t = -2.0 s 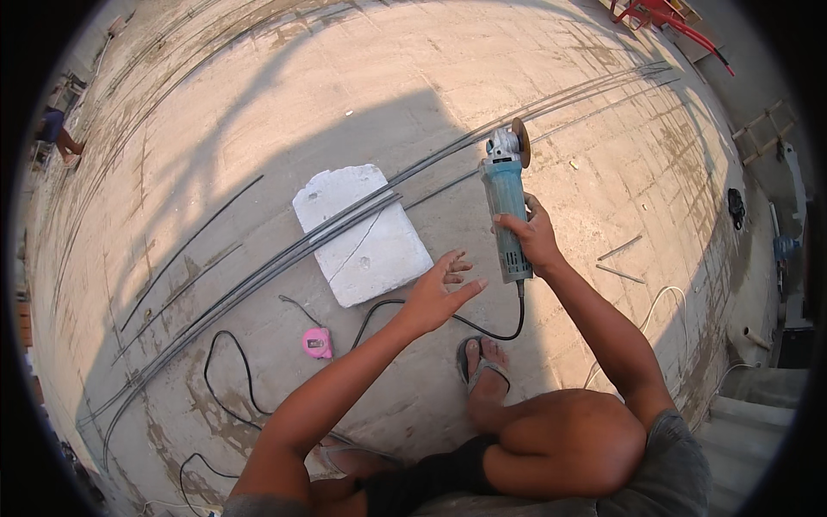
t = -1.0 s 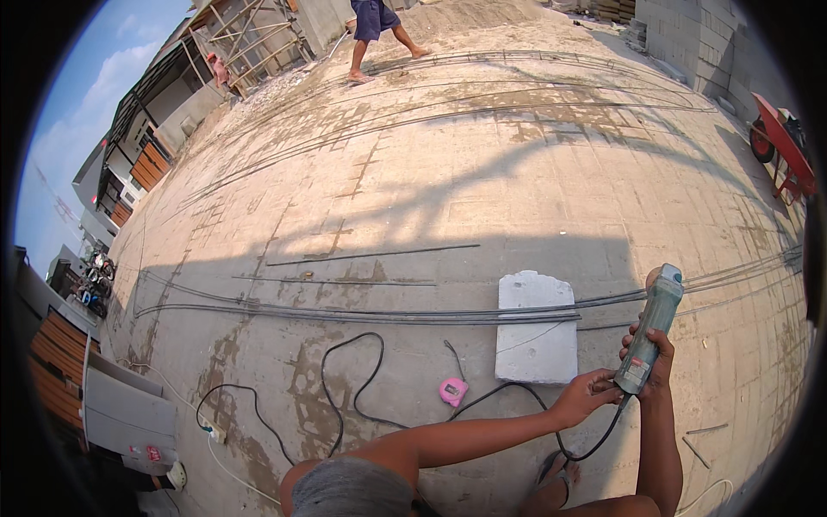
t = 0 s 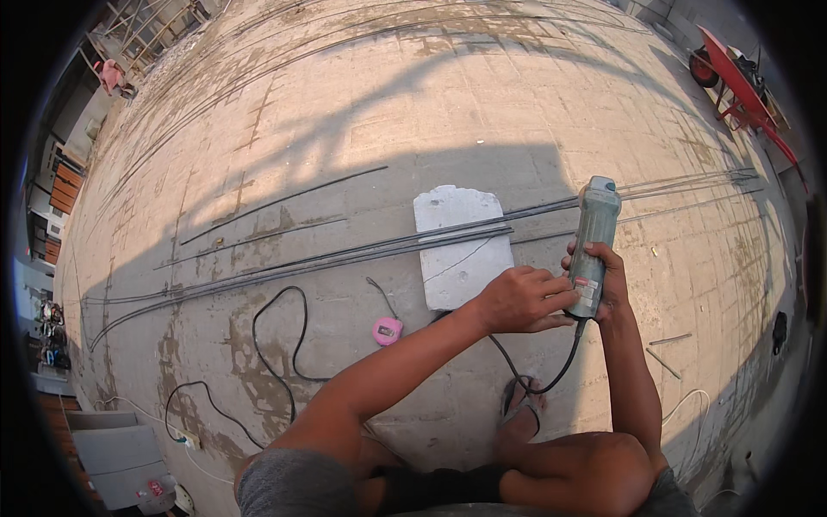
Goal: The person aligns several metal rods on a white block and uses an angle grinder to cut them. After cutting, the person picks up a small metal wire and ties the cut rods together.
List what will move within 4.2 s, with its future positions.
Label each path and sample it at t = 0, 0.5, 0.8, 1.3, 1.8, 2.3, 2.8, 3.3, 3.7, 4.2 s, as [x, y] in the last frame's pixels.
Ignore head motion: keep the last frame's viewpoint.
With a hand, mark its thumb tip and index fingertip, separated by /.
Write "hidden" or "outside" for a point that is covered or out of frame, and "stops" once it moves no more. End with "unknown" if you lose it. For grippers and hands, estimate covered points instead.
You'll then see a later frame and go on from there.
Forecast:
teal angle grinder: [592, 246] [566, 256] [549, 254] [537, 256] [488, 247] [490, 242] [528, 250] [558, 248] [571, 250] [586, 256]
shorter pair of metal rods: [304, 269] [304, 269] [304, 269] [304, 269] [304, 269] [304, 269] [304, 269] [324, 264] stops
long pair of metal rods: [362, 248] [381, 243] [381, 244] [383, 246] [378, 246] [372, 247] [367, 250] stops
left hand: [564, 323]/[569, 298] [418, 232]/[408, 228] [462, 232]/[457, 227] [462, 232]/[455, 229] [458, 236]/[453, 229] [460, 237]/[453, 232] [463, 245]/[459, 233] [473, 244]/[467, 231] [502, 240]/[493, 228] [486, 237]/[483, 236]
right hand: [589, 244]/[573, 245] [550, 276]/[560, 260] [535, 275]/[547, 259] [525, 280]/[546, 261] [479, 283]/[506, 263] [481, 280]/[506, 263] [515, 279]/[540, 258] [540, 270]/[565, 253] [553, 271]/[575, 253] [568, 278]/[590, 261]

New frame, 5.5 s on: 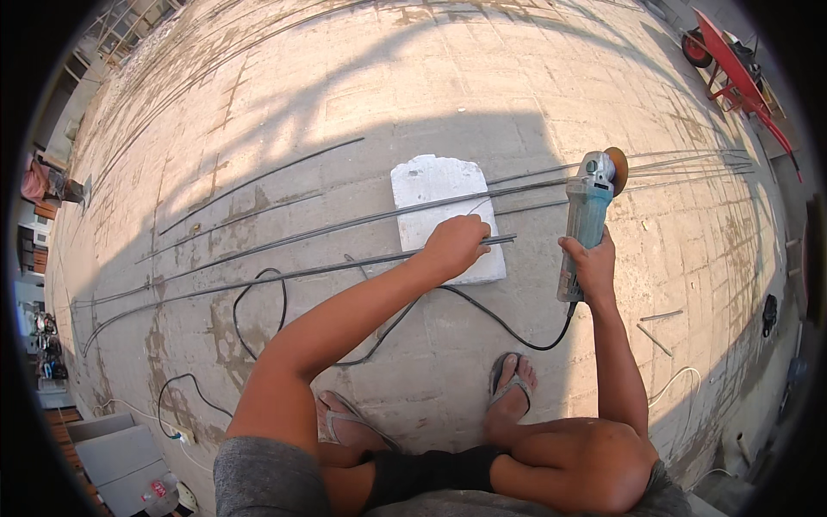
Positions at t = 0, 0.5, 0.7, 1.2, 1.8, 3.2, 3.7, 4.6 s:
teal angle grinder: [585, 222] [578, 222] [572, 227] [548, 239] [548, 245] [549, 247] [555, 242] [521, 252]
shorter pair of metal rods: [304, 273] [303, 277] [303, 277] [303, 277] [303, 277] [277, 276] [258, 290] [244, 288]
long pair of metal rods: [342, 226] [344, 226] [345, 226] [353, 245] [355, 241] [342, 240] stops
left hand: [489, 250]/[483, 240] [430, 216]/[425, 207] [385, 212]/[369, 222] [397, 238]/[382, 239] [398, 235]/[383, 236] [365, 262]/[353, 255] [337, 270]/[327, 262] [377, 237]/[359, 243]
right hand: [565, 243]/[582, 229] [555, 243]/[572, 230] [551, 247]/[568, 234] [531, 265]/[553, 244] [530, 271]/[553, 250] [532, 269]/[555, 248] [537, 264]/[556, 246] [504, 279]/[530, 257]

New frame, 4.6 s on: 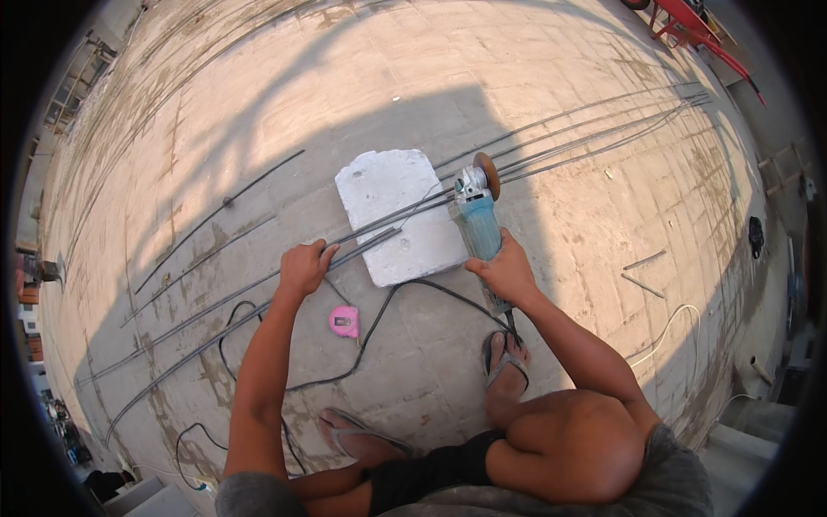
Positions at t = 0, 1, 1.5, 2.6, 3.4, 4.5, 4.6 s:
teal angle grinder: [481, 230] [441, 236] [440, 235] [468, 218] stops
left hand: [336, 247]/[320, 257] [331, 247]/[314, 255] [331, 247]/[315, 256] [350, 241]/[337, 250] stops
right hand: [468, 262]/[491, 234] [435, 273]/[461, 246] [434, 274]/[460, 247] [461, 257]/[479, 223] stops

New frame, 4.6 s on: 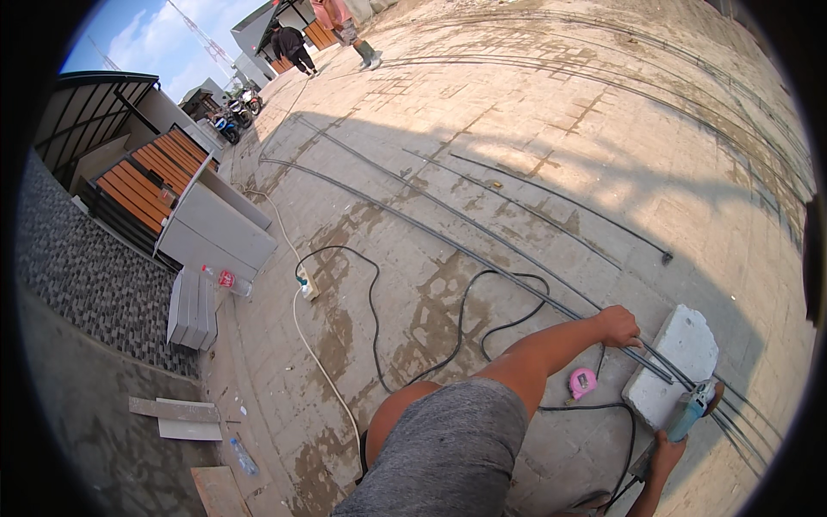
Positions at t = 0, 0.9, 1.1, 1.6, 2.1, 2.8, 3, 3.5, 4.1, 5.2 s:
teal angle grinder: [685, 417] [686, 419] [686, 420] [682, 423] [674, 416] [673, 407] [675, 406] [676, 404] stops
left hand: [637, 349]/[623, 338] [638, 349]/[623, 338] [638, 349]/[623, 338] [637, 348]/[622, 338] [628, 340]/[613, 329] [623, 330]/[609, 319] stops
right hand: [659, 434]/[678, 426] [663, 435]/[678, 427] [660, 436]/[678, 428] [658, 435]/[676, 428] [649, 429]/[670, 430] [649, 425]/[665, 427] [650, 426]/[666, 426] [651, 420]/[669, 423] stops

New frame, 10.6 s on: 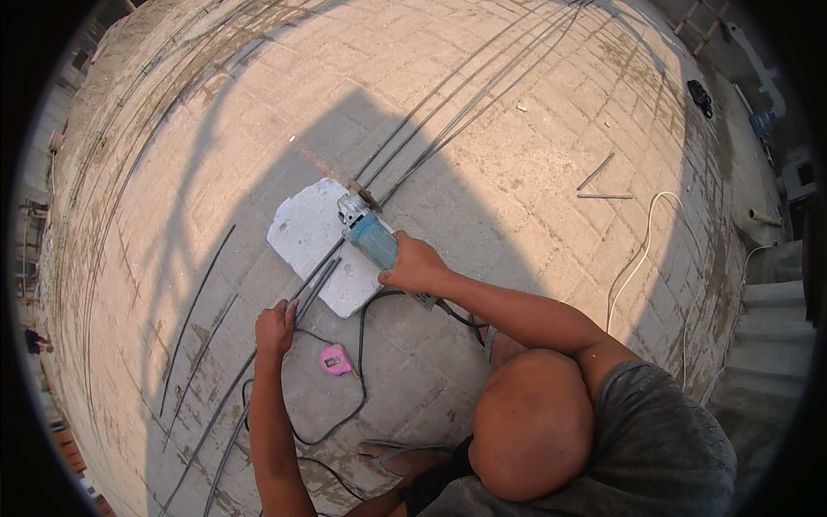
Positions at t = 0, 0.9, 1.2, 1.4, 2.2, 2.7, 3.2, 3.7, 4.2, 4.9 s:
teal angle grinder: [372, 240] [372, 240] [373, 240] [374, 241] [420, 214] [426, 192] [472, 168] [475, 177] [488, 163] [501, 168]
long pair of metal rods: [279, 315] [279, 315] [278, 316] [278, 317] [228, 278] [238, 284] stops
left hand: [295, 302]/[285, 315] [295, 301]/[286, 316] [295, 301]/[286, 315] [296, 301]/[287, 315] [249, 254]/[242, 267] [373, 237]/[365, 216] [474, 255]/[463, 220] [487, 270]/[473, 236] [504, 248]/[477, 237] [507, 249]/[493, 248]
right hand: [385, 279]/[400, 245] [384, 279]/[400, 246] [384, 279]/[399, 244] [384, 279]/[400, 244] [411, 251]/[423, 219] [413, 215]/[419, 204] [453, 173]/[455, 178] [459, 184]/[456, 186] [466, 186]/[477, 174] [488, 186]/[498, 176]

